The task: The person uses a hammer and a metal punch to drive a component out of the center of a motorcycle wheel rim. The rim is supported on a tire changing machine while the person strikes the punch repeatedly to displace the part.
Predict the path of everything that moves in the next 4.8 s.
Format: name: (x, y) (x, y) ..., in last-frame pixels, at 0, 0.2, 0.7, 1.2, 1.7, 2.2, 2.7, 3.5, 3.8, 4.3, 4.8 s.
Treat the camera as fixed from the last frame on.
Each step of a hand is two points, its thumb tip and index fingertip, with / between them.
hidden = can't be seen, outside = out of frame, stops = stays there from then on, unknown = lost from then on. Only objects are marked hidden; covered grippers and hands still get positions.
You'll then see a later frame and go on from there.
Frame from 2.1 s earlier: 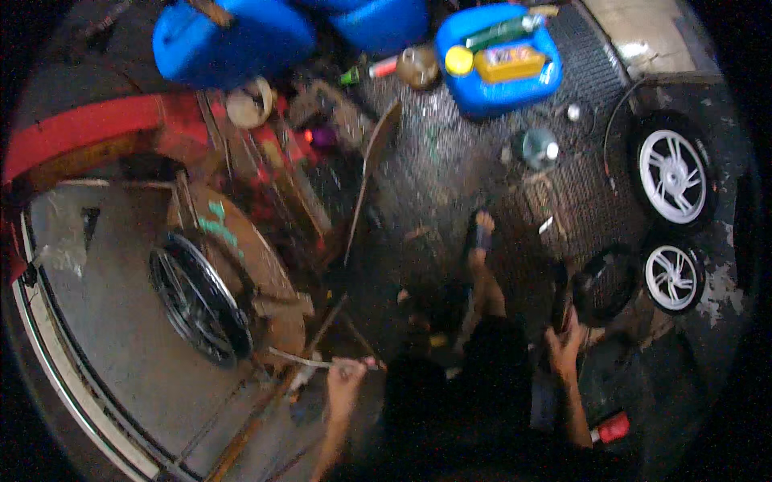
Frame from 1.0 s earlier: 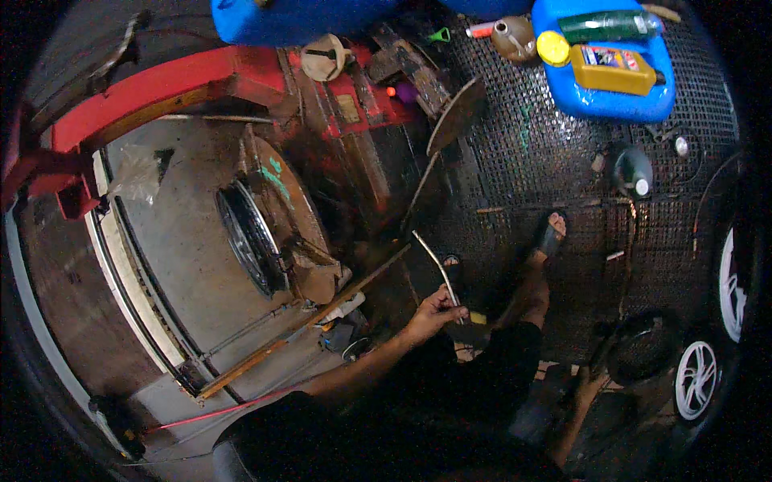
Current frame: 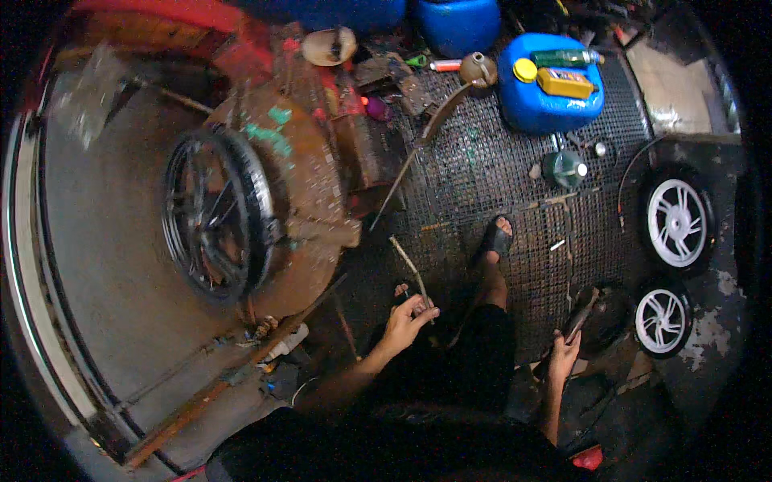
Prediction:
ball-peen hammer: (581, 316) (546, 346) (397, 358) (329, 312) (316, 304) (317, 303) (319, 302) (322, 292) (311, 295) stops
long metal punch rod: (416, 276) (367, 304) (318, 290) (323, 278) (316, 282) (319, 280) (316, 282) (324, 270) (316, 277) (310, 283) (313, 286)
left hand: (434, 311)/(429, 310) (380, 340)/(383, 335) (324, 314)/(337, 317) (331, 304)/(344, 304) (324, 307)/(339, 304) (329, 307)/(343, 305) (325, 310)/(340, 304) (332, 297)/(354, 288) (326, 299)/(347, 297) (323, 302)/(336, 310) (326, 301)/(339, 311)
right hand: (559, 334)/(578, 329) (518, 361)/(546, 350) (389, 379)/(399, 369) (342, 337)/(340, 322) (332, 328)/(327, 313) (335, 326)/(328, 310) (338, 328)/(333, 310) (338, 317)/(336, 303) (326, 321)/(320, 303) (325, 320)/(314, 303) (330, 321)/(321, 300)

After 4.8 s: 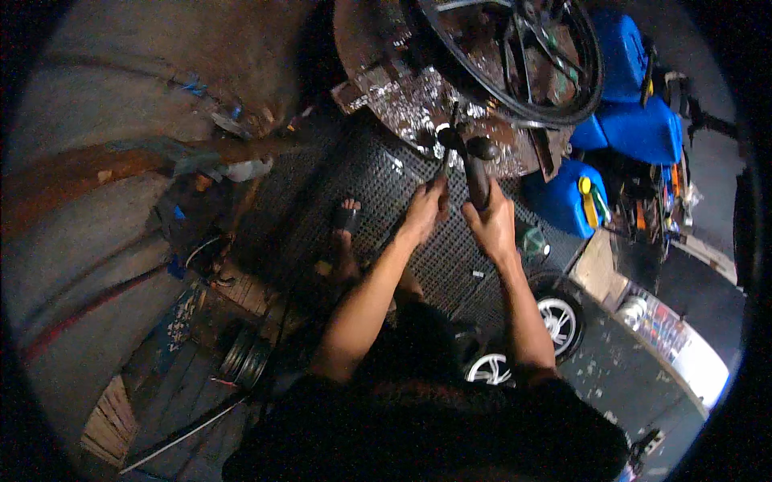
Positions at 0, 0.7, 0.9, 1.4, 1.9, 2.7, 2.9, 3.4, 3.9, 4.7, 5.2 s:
ball-peen hammer: (474, 170) (479, 179) (516, 184) (477, 175) (524, 181) (488, 170) (480, 173) (511, 177) (472, 178) (547, 272) (553, 293)
long metal punch rod: (445, 151) (449, 149) (449, 149) (449, 152) (446, 146) (443, 148) (445, 150) (444, 151) (449, 153) (428, 168) outside
left hand: (442, 175)/(442, 195) (444, 174)/(445, 197) (440, 170)/(446, 193) (442, 175)/(449, 192) (441, 178)/(445, 197) (436, 179)/(439, 194) (436, 180)/(439, 192) (437, 180)/(442, 190) (440, 176)/(445, 201) (449, 173)/(454, 165) outside
right hand: (470, 202)/(483, 179) (475, 212)/(489, 191) (486, 210)/(503, 193) (471, 207)/(484, 190) (484, 212)/(502, 189) (478, 208)/(490, 189) (476, 208)/(488, 186) (484, 206)/(499, 188) (470, 210)/(481, 191) (521, 299)/(542, 286) (532, 306)/(549, 299)

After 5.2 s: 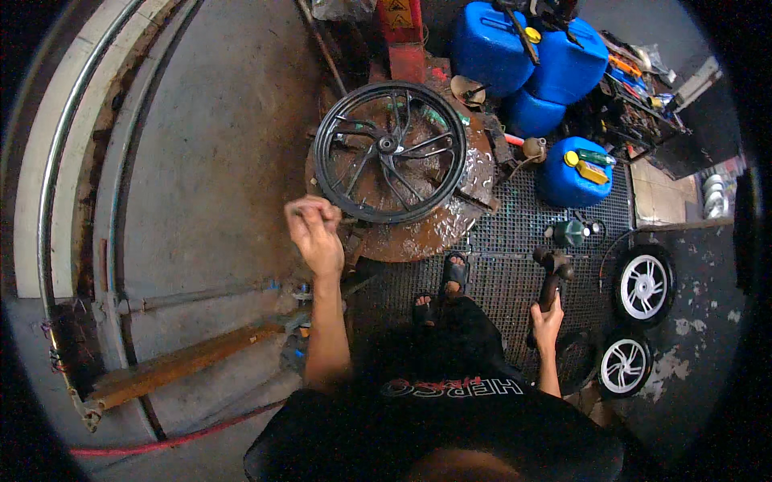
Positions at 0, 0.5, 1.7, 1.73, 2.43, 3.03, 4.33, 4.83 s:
ball-peen hammer: (551, 281) (550, 234) (513, 212) (515, 209) (467, 153) (389, 135) (439, 176) (486, 112)
long metal punch rod: (311, 213) (350, 149) (375, 141) (374, 141) (381, 147) (385, 153) (384, 157) (390, 164)
left hand: (310, 202)/(320, 210) (338, 134)/(345, 157) (379, 135)/(384, 145) (379, 136)/(384, 144) (397, 137)/(386, 152) (401, 140)/(401, 141) (403, 153)/(392, 162) (405, 154)/(393, 159)
right hand: (537, 301)/(553, 286) (538, 257)/(551, 240) (494, 240)/(519, 211) (494, 236)/(519, 207) (450, 192)/(472, 152) (404, 165)/(408, 145) (438, 232)/(453, 175) (452, 196)/(474, 149)

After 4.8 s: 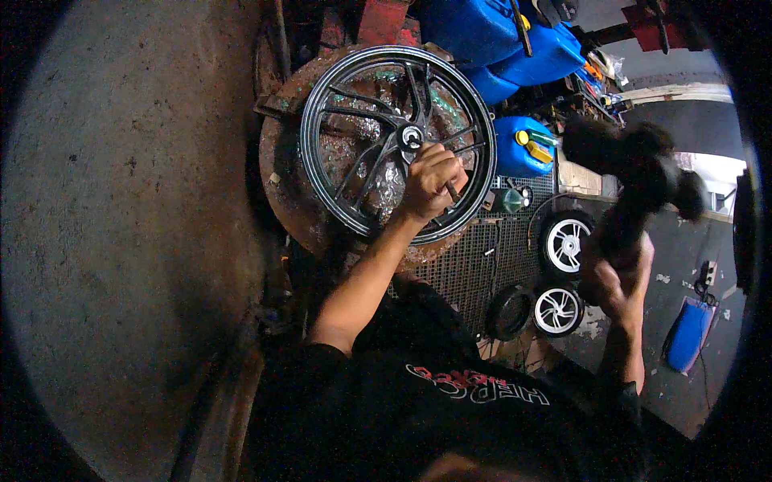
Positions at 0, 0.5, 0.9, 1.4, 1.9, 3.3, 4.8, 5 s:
ball-peen hammer: (632, 199) (646, 235) (612, 253) (621, 245) (517, 248) hidden (466, 235) (466, 235)
long metal punch rod: (442, 177) (439, 180) (388, 263) hidden hidden (503, 194) (529, 271) (535, 274)
black motorcycle wheel rim: (402, 142) (402, 142) (402, 142) (402, 142) (402, 142) (408, 142) (453, 93) (504, 97)
left hand: (463, 167)/(451, 174) (463, 178)/(451, 173) (412, 263)/(408, 238) outside/(619, 475) (616, 463)/(628, 448) (371, 179)/(351, 158) (394, 152)/(372, 113) (438, 155)/(418, 122)
right hand: (584, 264)/(601, 217) (609, 259)/(613, 247) (574, 264)/(578, 256) (585, 256)/(588, 241) (508, 262)/(512, 242) (522, 159)/(503, 167) (524, 287)/(520, 286) (530, 285)/(523, 285)

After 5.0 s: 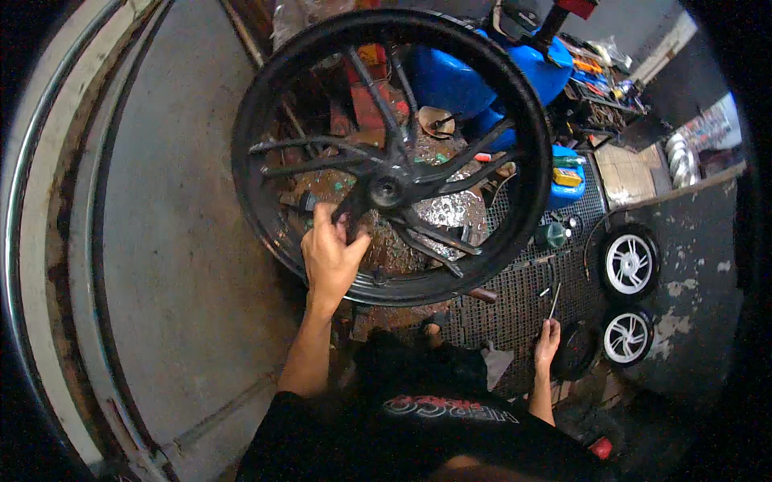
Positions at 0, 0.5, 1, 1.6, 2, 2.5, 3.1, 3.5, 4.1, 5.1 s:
ball-peen hammer: (464, 289) (464, 289) (464, 289) (464, 289) (464, 289) (464, 289) (464, 289) (464, 289) (447, 281) (477, 306)
long metal punch rod: (554, 308) (557, 314) (546, 324) (557, 320) (560, 338) (556, 337) (529, 302) (463, 299) (340, 232) (360, 233)
black motorcycle wheel rim: (388, 171) (418, 180) (425, 175) (366, 185) (384, 220) stops
left hand: (360, 229)/(338, 211) (386, 234)/(361, 217) (392, 237)/(369, 213) (409, 236)/(418, 216) (414, 251)/(421, 237) (407, 237)/(416, 224) (388, 276)/(403, 263) (449, 297)/(460, 295) (319, 230)/(320, 225) (353, 230)/(360, 242)
right hand: (548, 320)/(544, 322) (552, 326)/(549, 327) (543, 329)/(540, 333) (552, 335)/(551, 336) (557, 351)/(555, 352) (555, 350)/(553, 353) (528, 324)/(533, 318) (476, 323)/(481, 315) (473, 298)/(480, 280) (488, 332)/(499, 316)

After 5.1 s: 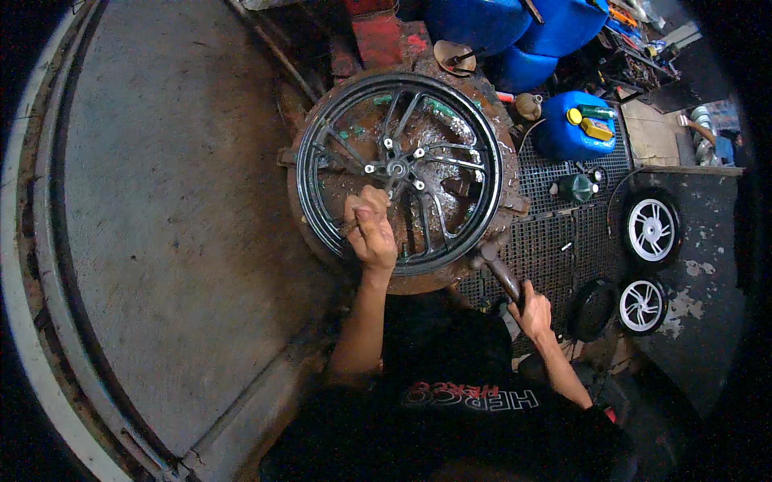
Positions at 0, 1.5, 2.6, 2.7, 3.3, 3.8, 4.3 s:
ball-peen hammer: (503, 275) (453, 105) (424, 155) (416, 156) (391, 55) (450, 152) (483, 24)
long metal punch rod: (370, 207) (413, 174) (405, 192) (401, 186) (409, 176) (421, 179) (414, 181)
left hand: (360, 207)/(371, 218) (439, 168)/(429, 177) (442, 197)/(426, 175) (430, 181)/(411, 180) (424, 167)/(420, 172) (442, 177)/(433, 174) (427, 174)/(420, 178)
right hand: (514, 305)/(526, 288) (532, 207)/(520, 102) (489, 232)/(475, 155) (477, 224)/(468, 163) (473, 144)/(456, 81) (536, 236)/(506, 154) (557, 146)/(529, 60)

